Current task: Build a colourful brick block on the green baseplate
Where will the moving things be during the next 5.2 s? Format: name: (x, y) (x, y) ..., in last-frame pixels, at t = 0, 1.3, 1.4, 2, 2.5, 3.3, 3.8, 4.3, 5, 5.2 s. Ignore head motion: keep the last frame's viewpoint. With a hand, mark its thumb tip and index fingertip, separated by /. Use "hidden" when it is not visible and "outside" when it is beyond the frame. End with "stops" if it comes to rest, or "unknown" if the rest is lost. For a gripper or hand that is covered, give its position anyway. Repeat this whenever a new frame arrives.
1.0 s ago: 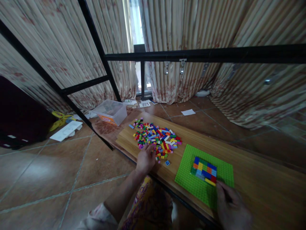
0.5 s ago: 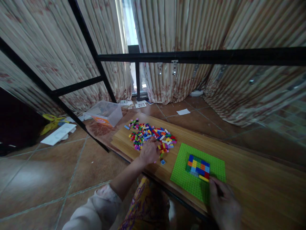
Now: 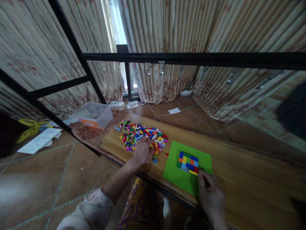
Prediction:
left hand: (152, 148)/(155, 145) (189, 168)/(192, 170) (190, 169)/(193, 170) (190, 168)/(191, 171) (190, 169)/(192, 170) (189, 170)/(191, 171) (186, 174)/(190, 169) (184, 173)/(191, 169) stops
right hand: (200, 175)/(198, 173) (201, 174)/(197, 171) (201, 174)/(197, 171) (201, 174)/(197, 171) (201, 174)/(197, 172) (201, 174)/(197, 172) (200, 175)/(197, 171) (196, 176)/(192, 171) (192, 169)/(202, 166) (191, 169)/(204, 166)

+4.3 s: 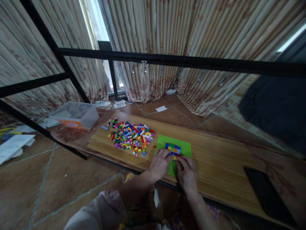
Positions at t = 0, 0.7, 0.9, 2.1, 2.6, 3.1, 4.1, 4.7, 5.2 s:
long light blue brick: hidden hidden hidden hidden hidden hidden hidden (129, 132) (167, 156)
left hand: (169, 161)/(175, 157) (168, 160)/(176, 158) (168, 160)/(176, 157) (128, 164)/(133, 158) (124, 152)/(128, 150) (104, 135)/(105, 131) (109, 135)/(111, 133) stops
right hand: (178, 162)/(176, 158) (175, 156)/(183, 153) (175, 156)/(185, 153) (143, 151)/(142, 147) (151, 153)/(149, 151) (143, 156)/(143, 153) (132, 135)/(129, 134) (132, 135)/(129, 135) (171, 162)/(168, 159)

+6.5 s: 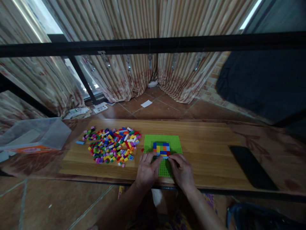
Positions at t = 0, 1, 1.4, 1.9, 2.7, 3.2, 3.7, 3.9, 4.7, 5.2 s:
left hand: (158, 162)/(163, 158) (159, 163)/(164, 159) (153, 164)/(156, 156) (156, 166)/(157, 154) (155, 168)/(158, 158) (148, 170)/(153, 168) (114, 171)/(117, 166) (120, 169)/(120, 165) (120, 164)/(120, 157) (107, 154)/(107, 148)
right hand: (170, 159)/(167, 159) (168, 154)/(170, 155) (174, 152)/(173, 153) (175, 155)/(173, 154) (172, 157)/(171, 155) (172, 158)/(172, 155) (173, 160)/(173, 155) stops

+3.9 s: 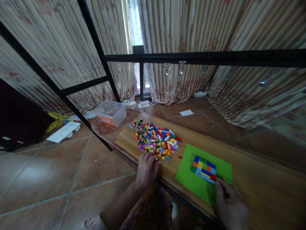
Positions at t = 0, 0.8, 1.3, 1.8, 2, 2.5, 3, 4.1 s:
left hand: (157, 161)/(158, 158) (157, 157)/(159, 151) (149, 144)/(150, 138) (139, 141)/(141, 134) (140, 140)/(142, 135) (176, 168)/(182, 162) (191, 170)/(197, 164) (192, 171)/(195, 163)

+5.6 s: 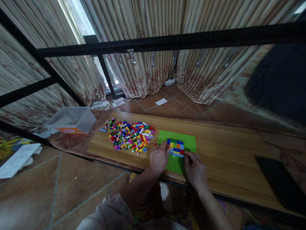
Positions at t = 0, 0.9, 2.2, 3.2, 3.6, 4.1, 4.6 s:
left hand: (169, 148)/(166, 143) (133, 159)/(136, 156) (137, 151)/(138, 147) (141, 150)/(143, 145) (143, 149)/(145, 144) (139, 146)/(143, 145) (142, 147)/(145, 146)

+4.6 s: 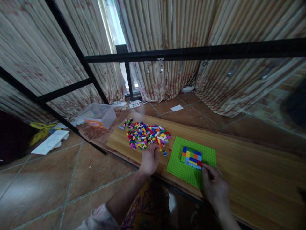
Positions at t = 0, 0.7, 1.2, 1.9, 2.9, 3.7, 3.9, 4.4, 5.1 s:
small orange brick: hidden (172, 172) (167, 165) (158, 161) (186, 161) hidden hidden hidden hidden
left hand: (157, 149)/(160, 149) (175, 169)/(175, 171) (170, 165)/(169, 163) (159, 163)/(159, 158) (176, 166)/(182, 158) (180, 169)/(186, 161) (181, 170)/(187, 161) (181, 171)/(187, 161) (177, 173)/(183, 170)
right hand: (205, 169)/(202, 166) (176, 177)/(173, 170) (178, 173)/(175, 167) (169, 162)/(165, 157) (190, 163)/(187, 161) (190, 164)/(186, 161) (191, 164)/(187, 160) (197, 167)/(193, 162) (189, 148)/(189, 144)

